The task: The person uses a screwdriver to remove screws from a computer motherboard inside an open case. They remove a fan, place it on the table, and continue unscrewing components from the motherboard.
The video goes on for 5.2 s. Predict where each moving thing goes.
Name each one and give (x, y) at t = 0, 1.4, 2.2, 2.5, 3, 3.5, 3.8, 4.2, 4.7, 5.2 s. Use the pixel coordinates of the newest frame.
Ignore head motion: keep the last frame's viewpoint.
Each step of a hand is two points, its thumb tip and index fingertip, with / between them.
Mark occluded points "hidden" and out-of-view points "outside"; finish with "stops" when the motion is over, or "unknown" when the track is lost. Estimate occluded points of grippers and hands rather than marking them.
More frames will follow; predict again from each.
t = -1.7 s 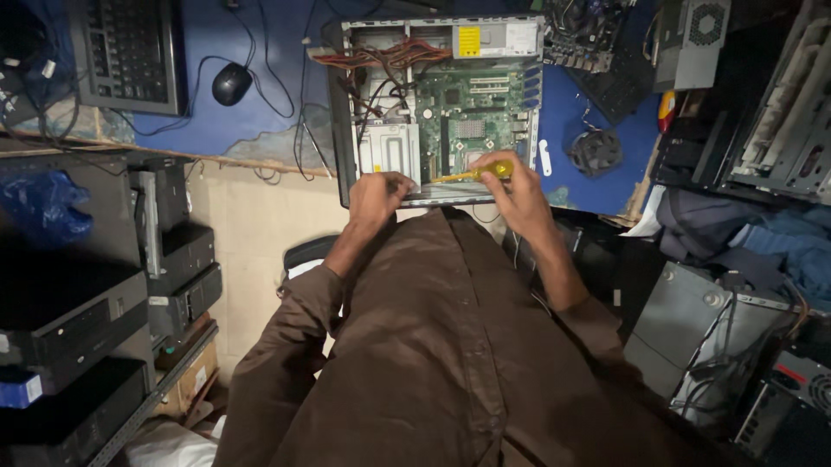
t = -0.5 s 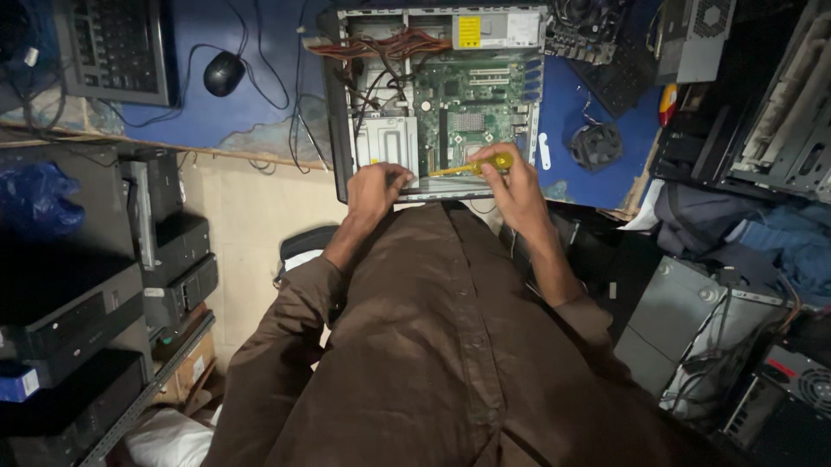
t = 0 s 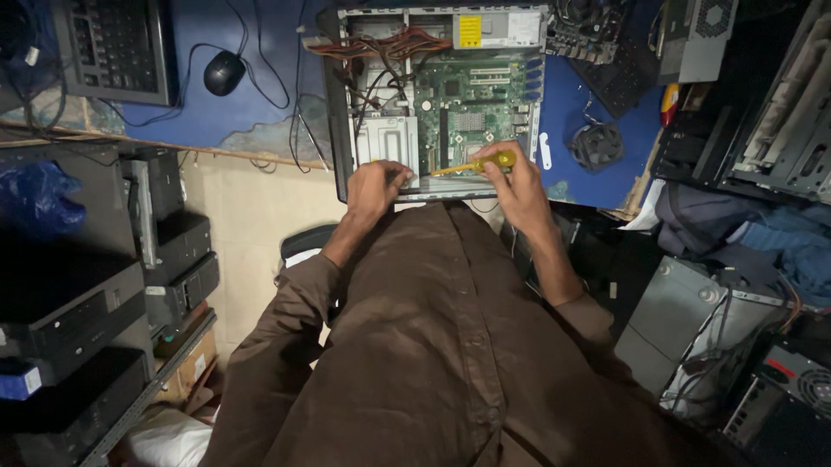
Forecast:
long yellow screwdriver: (475, 165) (441, 187) (429, 183) (421, 182) (426, 182) (426, 191) (427, 195) (426, 192) (432, 191) (437, 186)
left hand: (409, 173)/(406, 171) (433, 195)/(442, 182) (419, 189)/(421, 175) (429, 193)/(425, 176) (427, 189)/(426, 175) (423, 200)/(431, 189) (431, 197)/(425, 183) (431, 193)/(423, 182) (436, 194)/(431, 182) (434, 194)/(431, 176)
right hand: (486, 162)/(484, 153) (426, 197)/(440, 174) (443, 205)/(418, 190) (430, 202)/(423, 176) (426, 197)/(439, 176) (454, 209)/(429, 197) (436, 212)/(436, 187) (436, 213)/(432, 189) (456, 212)/(430, 199) (447, 213)/(438, 188)

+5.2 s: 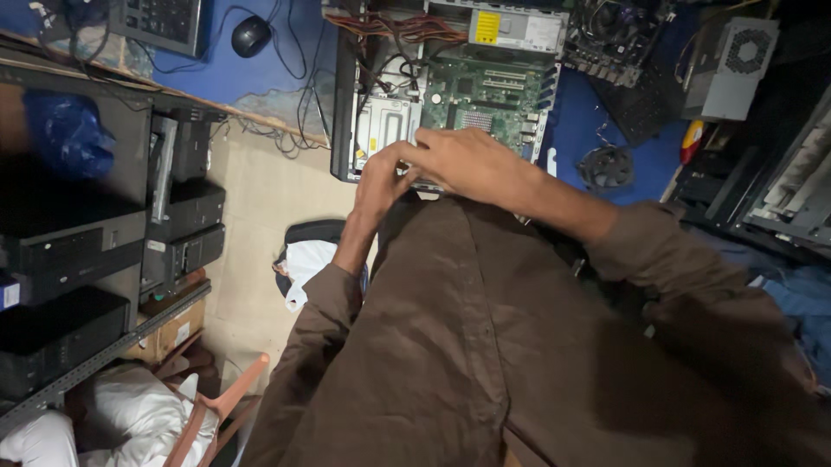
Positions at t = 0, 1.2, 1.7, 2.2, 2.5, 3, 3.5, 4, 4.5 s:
long yellow screwdriver: (415, 158) (462, 149) (529, 136) (594, 142) (745, 192) (752, 285) (728, 232) (602, 177) (581, 178)
left hand: (417, 172)/(415, 152) (414, 164)/(420, 142) (412, 174)/(428, 142) (461, 155)/(466, 146) (539, 124)/(544, 120) (576, 90)/(581, 92) (590, 59)/(597, 54) (469, 186)/(476, 178) (516, 221)/(527, 184)
right hand: (415, 179)/(410, 153) (453, 150)/(453, 150) (537, 125)/(529, 128) (619, 127)/(607, 131) (812, 199)/(791, 203) (808, 315)/(789, 308) (779, 240)/(755, 239) (593, 172)/(590, 169) (576, 168)/(572, 169)

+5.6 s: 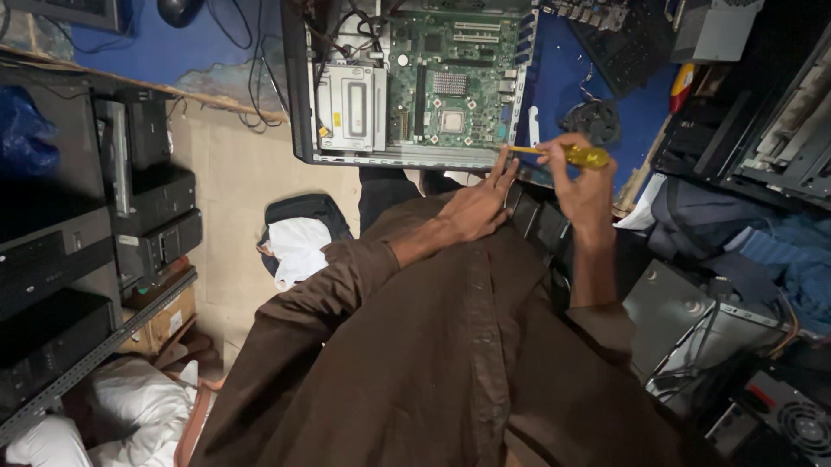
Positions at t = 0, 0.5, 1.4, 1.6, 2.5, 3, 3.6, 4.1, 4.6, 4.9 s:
long yellow screwdriver: (554, 153) (538, 155) (523, 157) (528, 148) stops
left hand: (509, 213)/(513, 158) (501, 156)/(521, 140) (512, 161)/(522, 150) (512, 157)/(519, 145) (517, 154)/(518, 139) (522, 158)/(516, 144) (517, 159)/(512, 142) stops
right hand: (552, 144)/(546, 144) (519, 158)/(535, 143) (540, 188)/(525, 176) (537, 167)/(543, 140) (551, 165)/(533, 145) (530, 152)/(551, 140) (527, 153)/(543, 139) (518, 157)/(539, 142) (520, 156)/(545, 135) (527, 161)/(540, 143)

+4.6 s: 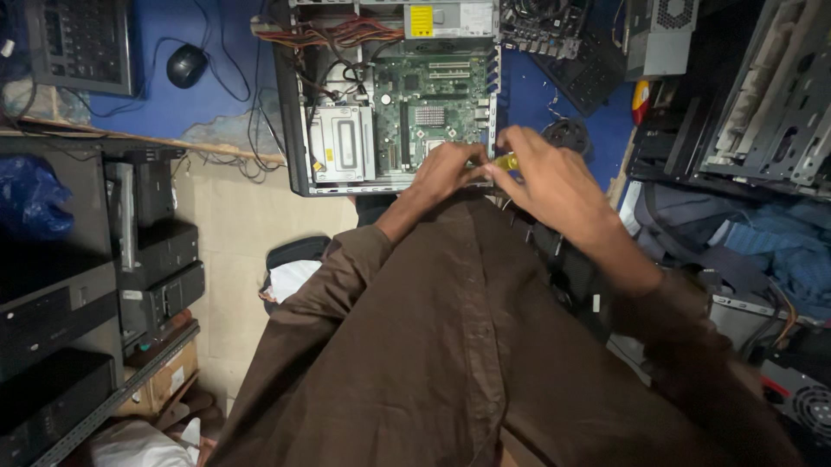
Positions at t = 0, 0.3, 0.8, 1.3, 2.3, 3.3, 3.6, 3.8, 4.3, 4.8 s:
long yellow screwdriver: (500, 163) (499, 161) (475, 150) (407, 127) (348, 121) (297, 143) (303, 152) (308, 157) (311, 163) (315, 160)
left hand: (490, 171)/(485, 160) (493, 174)/(488, 157) (467, 166)/(477, 155) (446, 140)/(451, 130) (404, 133)/(404, 121) (349, 141)/(349, 134) (346, 153)/(348, 144) (341, 164)/(343, 153) (341, 174)/(345, 164) (345, 171)/(349, 160)
right hand: (491, 167)/(512, 147) (499, 171)/(509, 155) (528, 154)/(546, 112) (467, 166)/(460, 134) (526, 86)/(527, 84) (509, 82)/(508, 76) (424, 118)/(423, 84) (422, 119)/(419, 92) (426, 117)/(422, 95) (428, 116)/(422, 92)

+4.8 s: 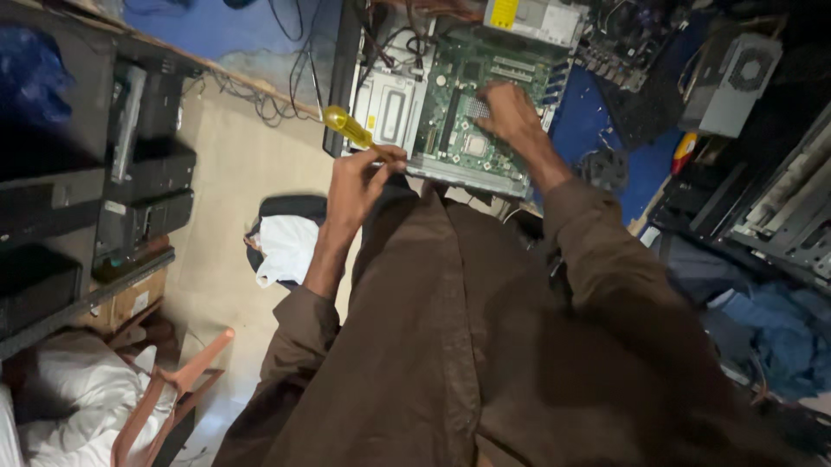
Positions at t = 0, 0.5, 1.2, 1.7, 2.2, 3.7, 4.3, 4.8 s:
long yellow screwdriver: (369, 143) (381, 133) (393, 120) (339, 115) (599, 114) (597, 125) (602, 124) (617, 121)
left hand: (395, 162)/(402, 152) (400, 162)/(410, 153) (408, 151)/(419, 143) (375, 118)/(384, 106) (559, 108)/(574, 97) (450, 134)/(456, 130) (470, 143)/(476, 139) (464, 144)/(471, 140)
right hand: (479, 120)/(480, 94) (477, 125)/(481, 103) (475, 120)/(477, 96) (623, 93)/(626, 85) (591, 100)/(589, 114) (601, 113)/(597, 125) (603, 111)/(599, 125) (623, 106)/(615, 120)

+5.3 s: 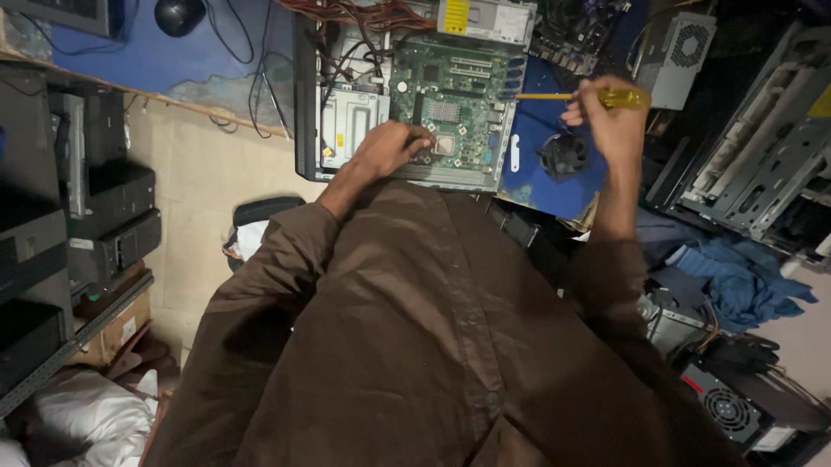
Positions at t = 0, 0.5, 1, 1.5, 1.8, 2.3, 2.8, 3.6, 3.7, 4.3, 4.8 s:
long yellow screwdriver: (579, 96) (553, 93) (534, 103) (555, 87) (554, 91) (556, 83) (555, 89) (548, 83) (547, 81) (551, 76) (546, 45)
left hand: (428, 143)/(433, 138) (429, 140)/(435, 136) (490, 93)/(498, 85) (531, 93)/(535, 93) (537, 102)/(543, 94) (537, 102)/(532, 83) (534, 106)/(528, 88) (529, 94)/(540, 81) (529, 94)/(538, 84) (521, 83)/(524, 87) (526, 72)/(535, 65)
right hand: (585, 82)/(577, 93) (549, 89)/(551, 95) (524, 109)/(536, 106) (547, 82)/(557, 85) (555, 96)/(564, 96) (552, 92)/(578, 66) (549, 80)/(574, 52) (564, 83)/(575, 70) (563, 95)/(568, 71) (563, 92)/(573, 66) (599, 72)/(615, 59)

